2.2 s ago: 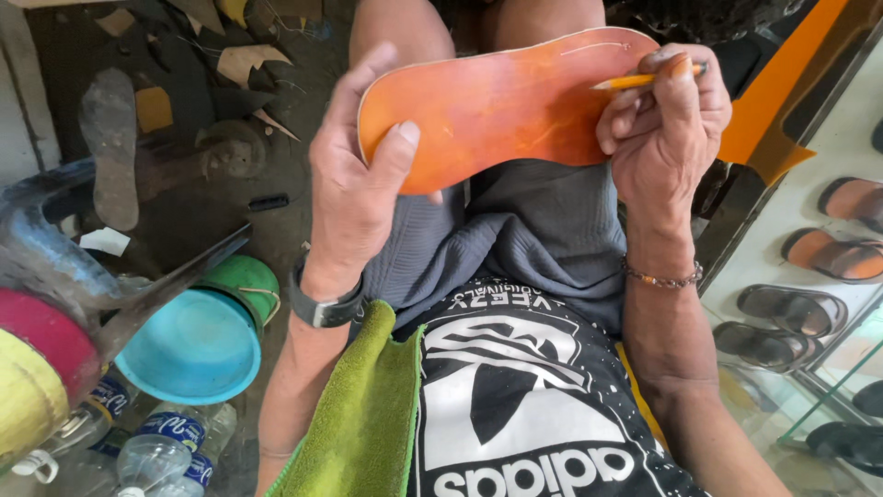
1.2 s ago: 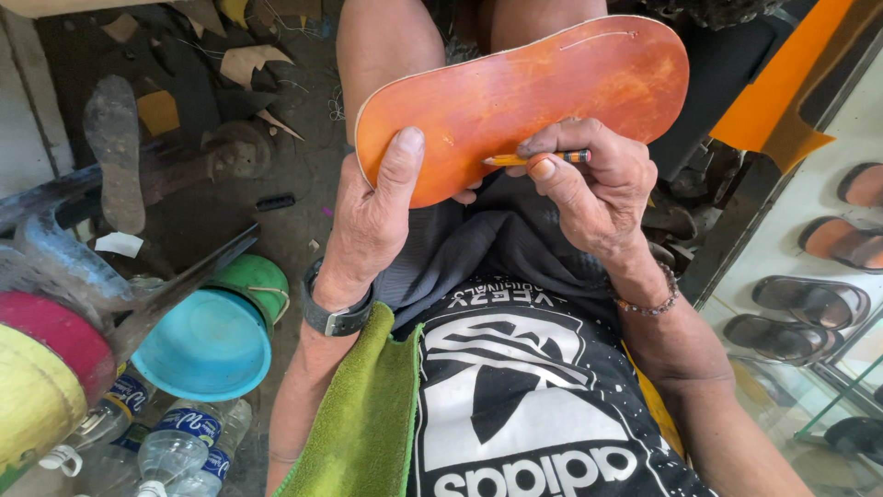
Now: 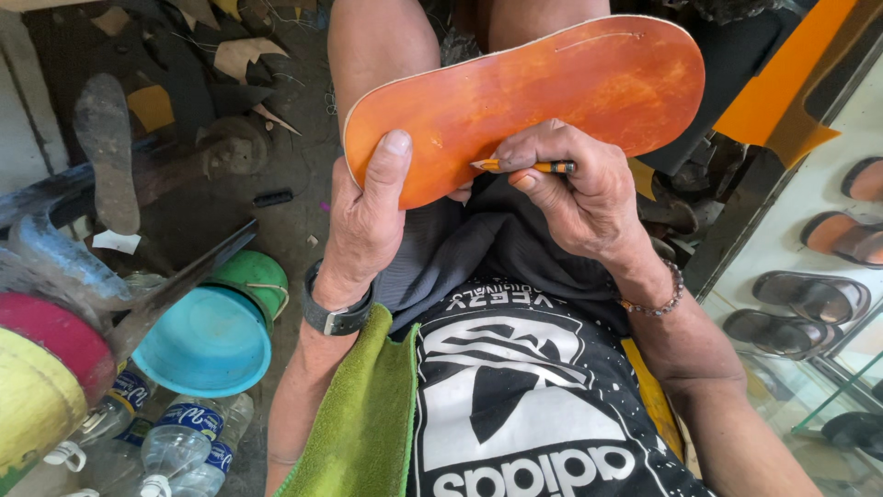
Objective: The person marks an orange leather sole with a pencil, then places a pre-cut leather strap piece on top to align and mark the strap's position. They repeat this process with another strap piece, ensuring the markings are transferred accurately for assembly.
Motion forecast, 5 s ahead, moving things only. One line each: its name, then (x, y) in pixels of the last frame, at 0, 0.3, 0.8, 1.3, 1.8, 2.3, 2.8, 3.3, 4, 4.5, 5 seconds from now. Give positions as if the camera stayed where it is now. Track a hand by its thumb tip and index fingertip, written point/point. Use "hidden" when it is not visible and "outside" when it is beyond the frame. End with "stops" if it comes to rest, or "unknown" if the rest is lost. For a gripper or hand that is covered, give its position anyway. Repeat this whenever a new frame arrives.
orange leather sole: (521, 104) (523, 105) (533, 105) (522, 107) (506, 145) (506, 156) (509, 156) (509, 160) stops
short yellow pencil: (524, 166) (526, 164) (527, 151) (600, 76) (572, 81) (544, 181) (529, 194) (538, 145) (539, 131) (540, 129) (540, 115)
left hand: (403, 131)/(433, 134) (407, 141)/(432, 150) (429, 149)/(458, 159) (409, 148)/(455, 173) (404, 145)/(442, 160) (418, 144)/(451, 165) (419, 142)/(449, 152) (424, 145)/(457, 157) (423, 147)/(456, 157) (420, 157)/(447, 155) (422, 169)/(444, 156)
right hand: (516, 170)/(508, 162) (518, 171)/(509, 163) (501, 154)/(509, 145) (592, 73)/(590, 68) (569, 77)/(560, 67) (535, 185)/(529, 176) (516, 200)/(511, 189) (534, 149)/(536, 137) (535, 135)/(535, 122) (534, 123)/(532, 118) (525, 105)/(531, 117)

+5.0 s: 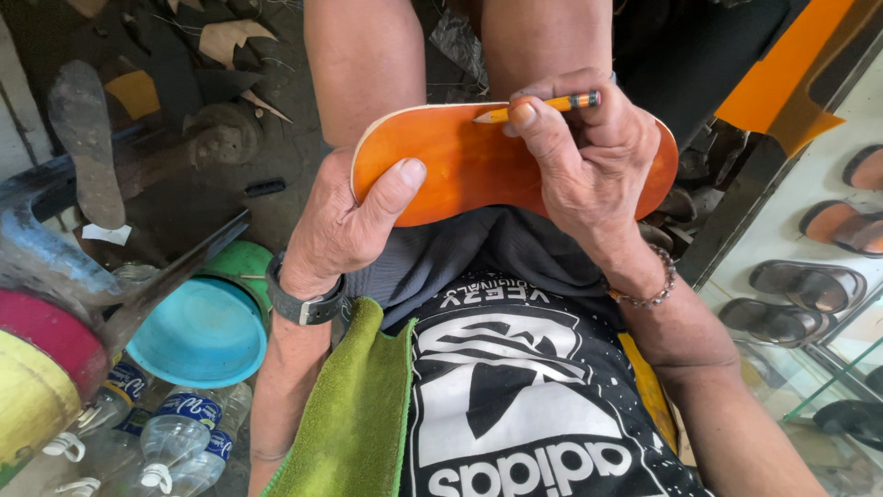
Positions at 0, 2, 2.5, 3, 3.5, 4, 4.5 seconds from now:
orange leather sole: (508, 159) (552, 52) (541, 75) (509, 84) (515, 77) (521, 61) (523, 56)
short yellow pencil: (538, 108) hidden hidden hidden hidden (748, 124) (710, 174)
tan and maroon leather strap piece: hidden hidden hidden hidden (560, 96) (574, 102) (576, 107)
left hand: (413, 165)/(437, 150) (443, 185)/(471, 151) (440, 197)/(468, 141) (421, 202)/(447, 127) (415, 152)/(434, 139) (413, 125)/(417, 145) (410, 117)/(421, 122)

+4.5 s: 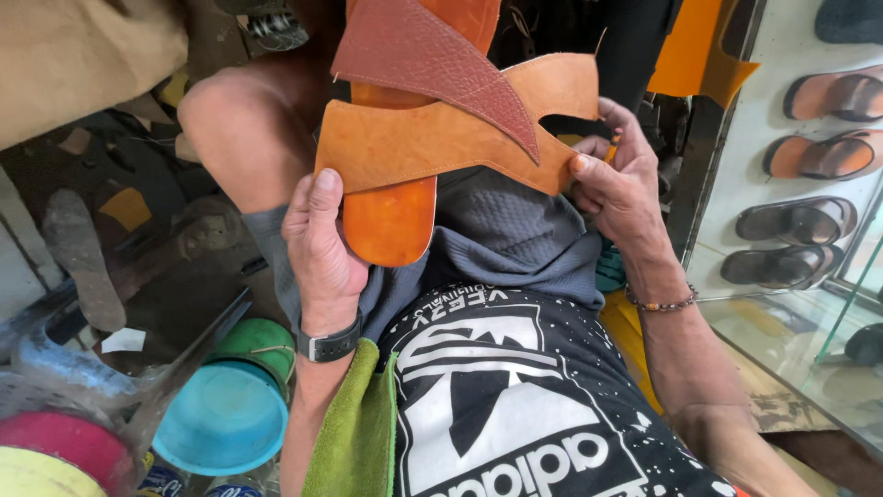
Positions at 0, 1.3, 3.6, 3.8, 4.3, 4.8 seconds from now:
short yellow pencil: (610, 152) (566, 76) hidden hidden (572, 139) (574, 129)
tan and maroon leather strap piece: (469, 127) (451, 123) hidden hidden hidden hidden
tan and maroon leather strap piece: hidden hidden hidden (373, 68) (420, 155) (426, 160)
left hand: (328, 172)/(339, 174) (322, 190)/(330, 173) (353, 183)/(364, 147) (308, 182)/(356, 148) (280, 243)/(337, 166) (343, 241)/(349, 176)
right hand: (572, 159)/(596, 102) (509, 122)/(520, 44) unknown

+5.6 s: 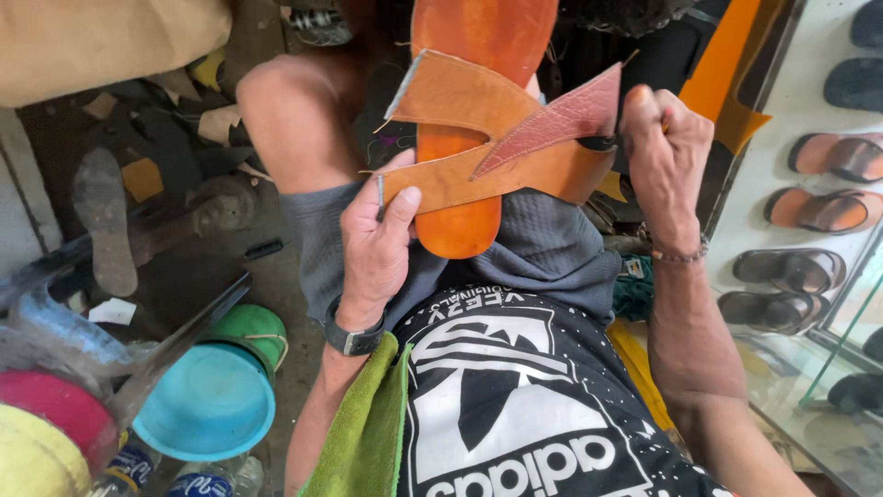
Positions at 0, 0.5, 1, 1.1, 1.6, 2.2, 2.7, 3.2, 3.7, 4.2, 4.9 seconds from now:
orange leather sole: (466, 117) (472, 116) (471, 112) (473, 114) (498, 125) (498, 125) (498, 125) (498, 125) (505, 130) (515, 129) (510, 152)
short yellow pencil: (603, 137) (593, 126) (570, 106) (571, 111) (575, 145) (600, 129) (621, 115) (601, 111) (592, 98) (596, 94) (586, 114)
tan and maroon leather strap piece: (497, 145) (501, 144) (498, 154) (500, 157) (513, 190) (518, 197) (461, 178) (440, 134) (451, 132) (457, 131) (454, 155)
left hand: (412, 189)/(410, 154) (409, 189)/(411, 154) (416, 189)/(415, 163) (426, 193)/(418, 165) (448, 211)/(430, 161) (416, 172)/(418, 178) (318, 146)/(320, 169) (358, 84)/(339, 63) (505, 126)/(497, 57) (511, 120)/(496, 61) (510, 141)/(511, 93)
right hand: (641, 94)/(652, 146) (524, 119)/(551, 88) (512, 114)/(532, 89) (514, 122)/(540, 103) (527, 160)/(544, 147) (617, 126)/(598, 126) (589, 118)/(585, 118) (553, 116)/(557, 114) (556, 97)/(553, 96) (561, 95)/(557, 98) (553, 116)/(549, 128)

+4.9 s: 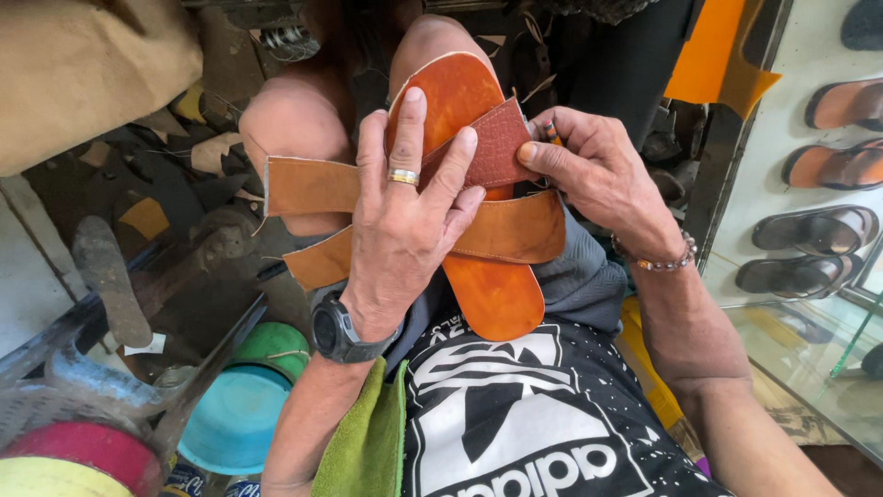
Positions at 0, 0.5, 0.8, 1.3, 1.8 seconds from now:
short yellow pencil: (555, 137) (554, 132) (634, 159) (550, 183) (541, 190)
right hand: (520, 144)/(519, 153) (521, 139)/(522, 147) (653, 119)/(611, 145) (544, 188)/(544, 174) (530, 199)/(534, 183)

